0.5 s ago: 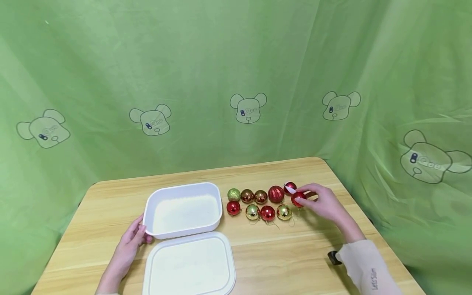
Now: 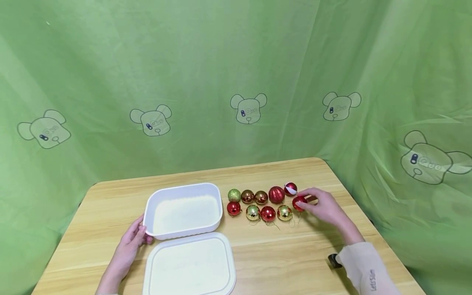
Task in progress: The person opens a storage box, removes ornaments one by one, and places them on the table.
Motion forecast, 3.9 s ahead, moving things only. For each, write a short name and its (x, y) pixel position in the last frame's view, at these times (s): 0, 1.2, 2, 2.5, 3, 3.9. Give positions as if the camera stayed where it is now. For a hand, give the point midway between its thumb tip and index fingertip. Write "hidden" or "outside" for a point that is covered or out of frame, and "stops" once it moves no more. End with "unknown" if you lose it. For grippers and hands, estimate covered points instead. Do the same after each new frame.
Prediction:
left hand: (159, 219) (159, 219) (159, 219) (159, 219) (159, 219) (148, 210)

